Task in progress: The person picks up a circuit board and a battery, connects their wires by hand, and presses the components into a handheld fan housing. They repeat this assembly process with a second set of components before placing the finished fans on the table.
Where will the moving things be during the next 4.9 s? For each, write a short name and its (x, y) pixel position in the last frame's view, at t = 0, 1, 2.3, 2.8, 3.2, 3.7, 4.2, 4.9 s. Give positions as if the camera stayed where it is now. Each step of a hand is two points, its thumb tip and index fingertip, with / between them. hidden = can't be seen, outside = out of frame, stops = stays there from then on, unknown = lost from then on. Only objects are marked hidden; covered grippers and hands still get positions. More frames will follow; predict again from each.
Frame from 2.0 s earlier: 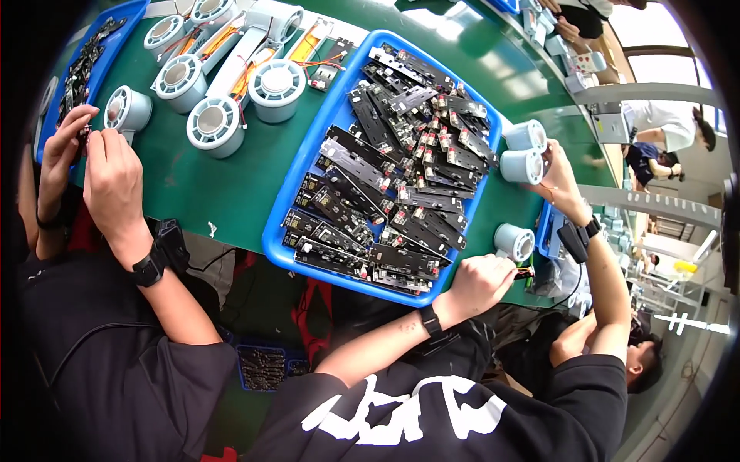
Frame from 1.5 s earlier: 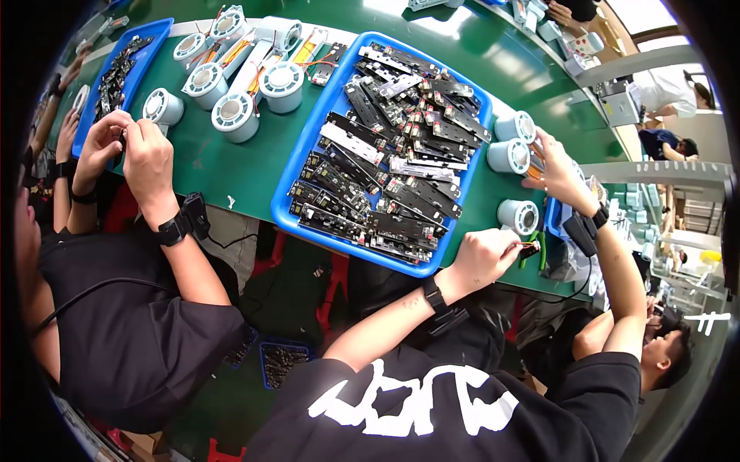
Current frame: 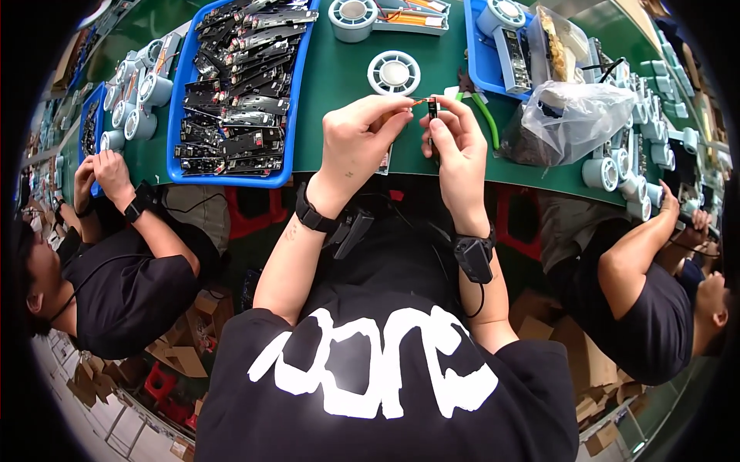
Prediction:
narrow black circuit board: (434, 120) (426, 129) (428, 130) (426, 129) (430, 130) (428, 129) (429, 130) (483, 138)
left hand: (404, 114)/(407, 105) (408, 122)/(407, 115) (409, 123)/(413, 117) (410, 121)/(415, 117) (416, 121)/(417, 113) (419, 121)/(420, 110) (417, 124)/(416, 115) (444, 139)/(439, 137)
right hand: (433, 119)/(432, 96) (419, 143)/(426, 113) (427, 141)/(426, 117) (425, 141)/(425, 117) (426, 140)/(429, 117) (427, 139)/(427, 115) (428, 139)/(429, 115) (481, 148)/(476, 129)

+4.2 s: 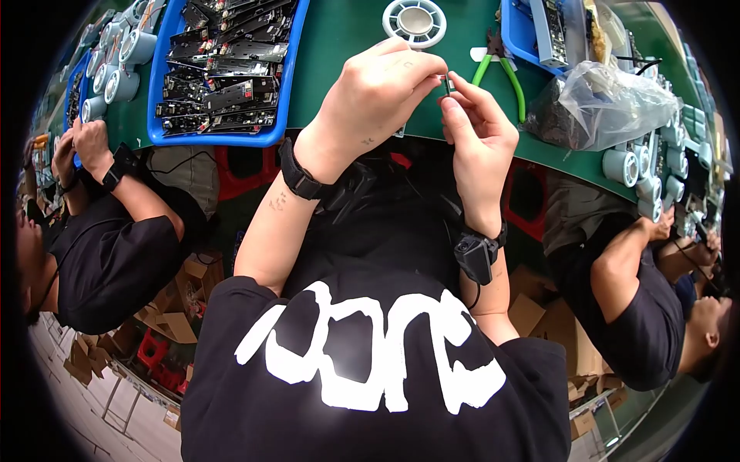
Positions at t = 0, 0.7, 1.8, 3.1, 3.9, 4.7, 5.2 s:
narrow black circuit board: (447, 89) (504, 106) (446, 87) (442, 91) (477, 101) (434, 95) (437, 105)
left hand: (435, 80)/(436, 69) (464, 101)/(458, 98) (418, 92)/(418, 88) (423, 96)/(417, 84) (441, 97)/(429, 94) (406, 83)/(411, 67) (408, 97)/(408, 72)
right hand: (445, 100)/(449, 73) (501, 117)/(496, 96) (450, 97)/(436, 76) (449, 104)/(431, 83) (482, 109)/(471, 93) (436, 101)/(432, 74) (441, 112)/(431, 81)

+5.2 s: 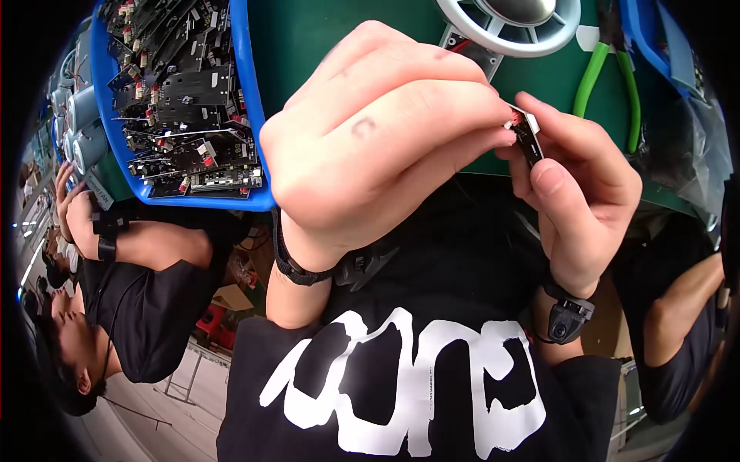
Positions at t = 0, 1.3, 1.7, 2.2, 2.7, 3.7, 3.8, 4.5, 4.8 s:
light blue fan housing with orange battery: (499, 29) (499, 29) (499, 29) (499, 29) (482, 23) (483, 12) (482, 13) (477, 16) (476, 18)
narrow black circuit board: (531, 148) (546, 154) (524, 163) (529, 133) (487, 130) (499, 74) (496, 75) (509, 96) (514, 93)
left hand: (479, 120)/(484, 88) (524, 158)/(552, 112) (466, 118)/(455, 53) (461, 86)/(459, 52) (457, 78)/(442, 44) (413, 93)/(460, 53) (412, 92)/(461, 51) (432, 115)/(462, 52) (446, 124)/(477, 65)
right hand: (539, 168)/(519, 90) (553, 189)/(516, 109) (526, 147)/(491, 92) (535, 101)/(512, 60) (487, 88)/(493, 52) (486, 84)/(497, 53) (485, 86)/(496, 53) (492, 82)/(520, 50) (500, 75)/(528, 42)

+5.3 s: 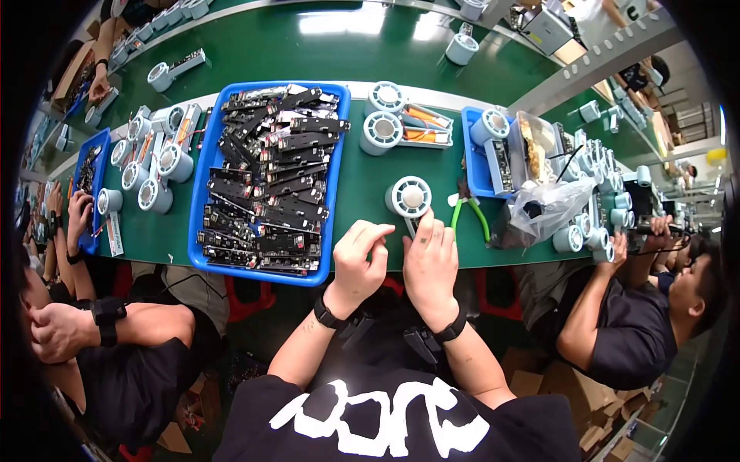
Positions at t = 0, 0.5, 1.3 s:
light blue fan housing with orange battery: (410, 207) (415, 22) (410, 25)
left hand: (374, 238)/(389, 227) (392, 238)/(402, 229) (390, 246)/(391, 254)
right hand: (413, 240)/(432, 208) (416, 48)/(429, 32) (378, 66)/(385, 48)

